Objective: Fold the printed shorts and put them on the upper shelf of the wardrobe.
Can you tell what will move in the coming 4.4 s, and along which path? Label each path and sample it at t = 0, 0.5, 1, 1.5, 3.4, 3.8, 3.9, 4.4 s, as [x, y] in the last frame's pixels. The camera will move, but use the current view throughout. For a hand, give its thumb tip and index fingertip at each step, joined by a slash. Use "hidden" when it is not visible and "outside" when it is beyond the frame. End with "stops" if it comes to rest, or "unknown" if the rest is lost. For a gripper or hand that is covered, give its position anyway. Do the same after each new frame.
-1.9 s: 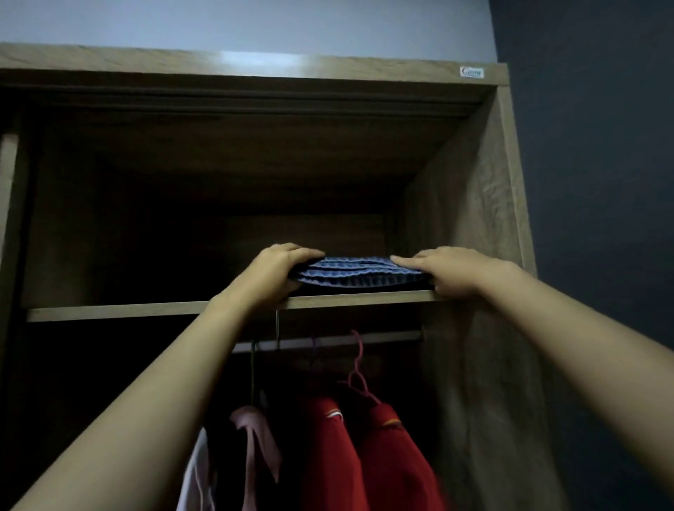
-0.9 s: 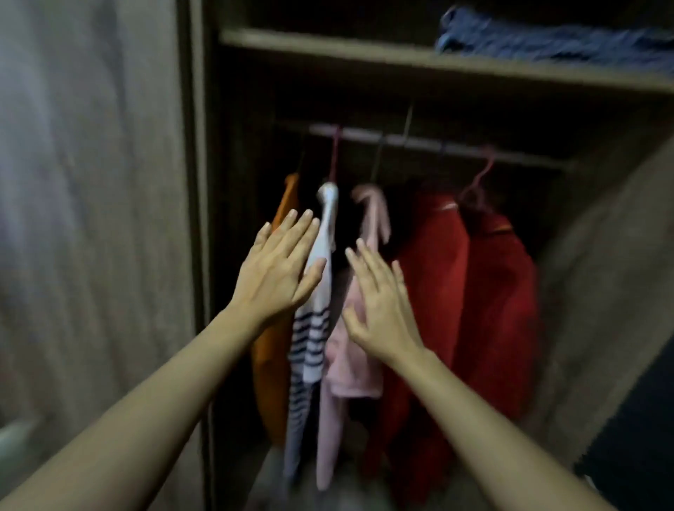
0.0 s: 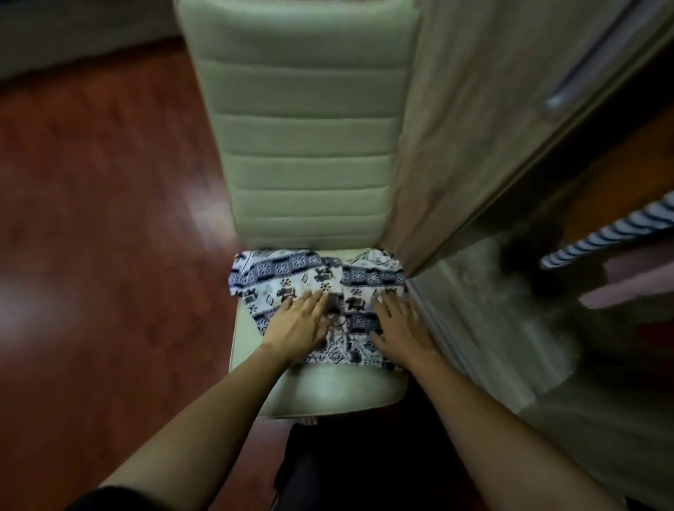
elephant-print shorts: [332, 300] [320, 308] [318, 321] hidden hidden [242, 258] [257, 285] [280, 329]
left hand: [327, 318]/[325, 290] [306, 359]/[312, 339] [276, 279]/[274, 262] outside unknown
right hand: [367, 327]/[370, 293] [357, 357]/[338, 338] [370, 291]/[351, 290] [446, 29]/outside [443, 102]/[428, 90] unknown

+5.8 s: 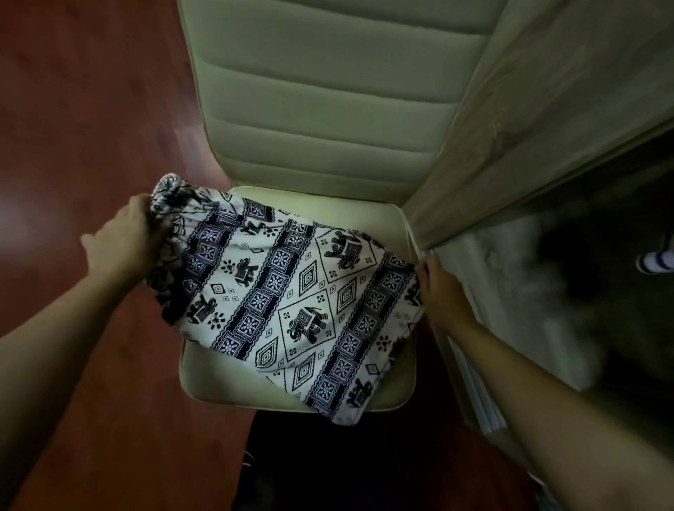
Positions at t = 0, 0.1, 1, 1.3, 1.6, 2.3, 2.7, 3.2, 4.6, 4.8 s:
elephant-print shorts: [290, 295] [294, 288] [311, 300] [312, 302] [310, 303] [312, 297] [315, 309] [317, 300] hidden hidden
right hand: [420, 263]/[421, 271] [423, 256]/[430, 260] [350, 323]/[363, 284] [338, 348]/[363, 290] [350, 334]/[374, 287] [404, 273]/[374, 282] [382, 293]/[392, 294] [392, 285]/[401, 292] unknown

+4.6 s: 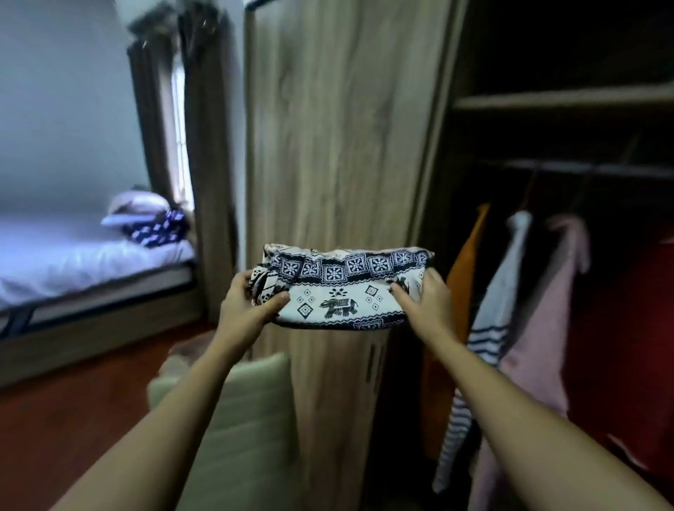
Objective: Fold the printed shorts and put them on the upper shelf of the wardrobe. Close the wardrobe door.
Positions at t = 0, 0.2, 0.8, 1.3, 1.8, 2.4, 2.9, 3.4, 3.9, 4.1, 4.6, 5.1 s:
elephant-print shorts: [341, 288] [426, 184] outside outside outside outside hidden hidden hidden hidden hidden hidden
wooden sliding wardrobe door: [337, 200] [337, 200] [337, 200] [337, 200] [337, 200] [337, 200] [337, 200] [346, 243] [368, 241] [398, 247] [512, 283] [666, 335]
left hand: [295, 290]/[271, 267] [367, 198]/[347, 169] outside outside outside [636, 129]/[630, 93] [408, 306]/[415, 279] [375, 317]/[383, 293] [389, 325]/[408, 305] [416, 339]/[441, 322] [538, 403]/[579, 389] outside
right hand: [401, 278]/[412, 271] [510, 189]/[528, 180] outside outside outside [642, 185]/[624, 177] [387, 370]/[385, 366] [371, 386]/[364, 365] [393, 400]/[385, 379] [415, 417]/[412, 399] [531, 503]/[522, 475] outside

